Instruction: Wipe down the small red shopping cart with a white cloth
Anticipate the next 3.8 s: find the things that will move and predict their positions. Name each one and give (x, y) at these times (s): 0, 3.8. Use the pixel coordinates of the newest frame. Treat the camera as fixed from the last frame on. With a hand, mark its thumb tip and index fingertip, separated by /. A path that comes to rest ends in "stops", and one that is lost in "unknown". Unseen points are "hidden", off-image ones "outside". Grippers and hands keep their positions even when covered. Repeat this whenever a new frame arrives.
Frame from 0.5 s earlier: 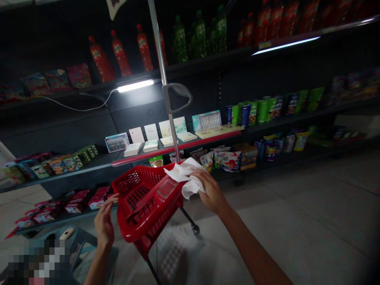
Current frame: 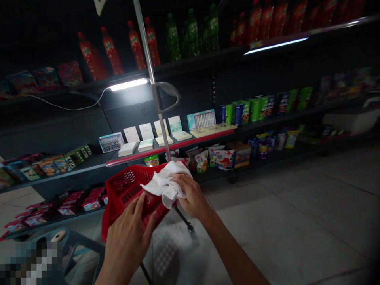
white cloth: (166, 182) (179, 187)
left hand: (155, 213)/(146, 191) (109, 212)/(100, 207)
right hand: (175, 190)/(167, 185) (174, 186)/(177, 187)

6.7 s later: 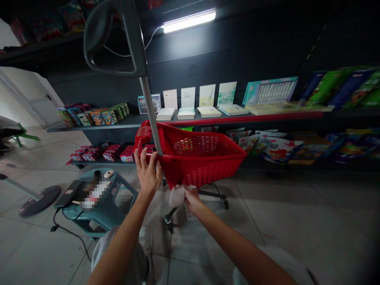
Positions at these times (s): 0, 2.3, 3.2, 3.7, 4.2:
white cloth: (179, 195) (238, 177) (171, 202) (192, 196) (231, 175)
left hand: (158, 162)/(157, 153) (162, 167)/(160, 163) (165, 168)/(163, 166) (166, 169)/(163, 168) (168, 169)/(165, 168)
right hand: (181, 184)/(183, 186) (236, 177)/(236, 177) (170, 207)/(172, 205) (194, 198)/(195, 196) (239, 171)/(236, 163)

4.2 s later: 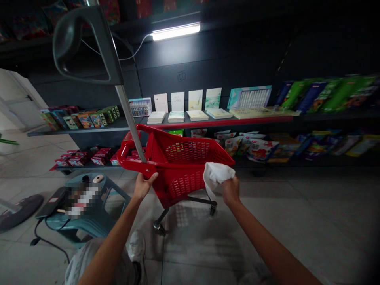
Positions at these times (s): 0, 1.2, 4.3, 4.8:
small red shopping cart: (180, 165) (176, 165) hidden (172, 168)
white cloth: (217, 176) (224, 171) (213, 197) (219, 185)
right hand: (223, 171)/(221, 164) (225, 174)/(225, 168) (213, 195)/(210, 195) (213, 187)/(214, 181)

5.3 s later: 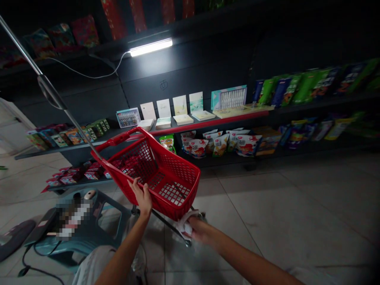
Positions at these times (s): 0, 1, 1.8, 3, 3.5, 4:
small red shopping cart: (156, 176) (163, 178) (167, 194) (170, 200) (172, 195) (172, 195)
white cloth: (187, 223) (212, 174) hidden hidden (204, 185) hidden
left hand: (145, 184)/(141, 179) (152, 187)/(148, 181) (140, 194)/(138, 188) (139, 192)/(140, 185) (143, 190)/(144, 183) (142, 187)/(143, 181)
right hand: (183, 216)/(183, 218) (207, 173)/(209, 172) unknown

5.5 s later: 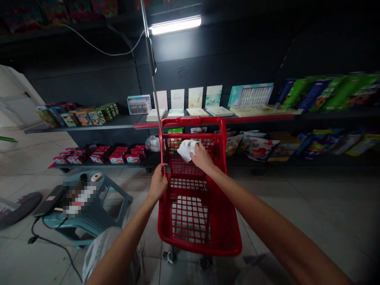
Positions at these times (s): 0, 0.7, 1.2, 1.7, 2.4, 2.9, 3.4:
small red shopping cart: (194, 192) (189, 183) (189, 184) (184, 178) (183, 179) (182, 180) (185, 173)
white cloth: (187, 150) (184, 138) (182, 130) (173, 162) (166, 170) (171, 177) (176, 144)
left hand: (165, 177)/(168, 166) (164, 169)/(166, 160) (163, 168)/(164, 159) (160, 167)/(161, 158) (158, 167)/(159, 160) (192, 239)/(194, 195) (193, 218)/(195, 220)

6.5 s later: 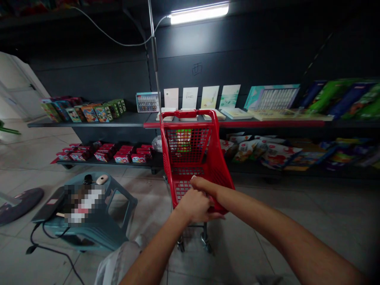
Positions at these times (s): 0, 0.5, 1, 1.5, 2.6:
small red shopping cart: (193, 168) (193, 167) (191, 166) (192, 168) (202, 168)
white cloth: hidden hidden hidden (216, 201) (222, 193)
left hand: (223, 216)/(209, 208) (209, 198)/(203, 203) (205, 199)/(199, 205) (204, 209)/(199, 214) (193, 193)/(192, 197)

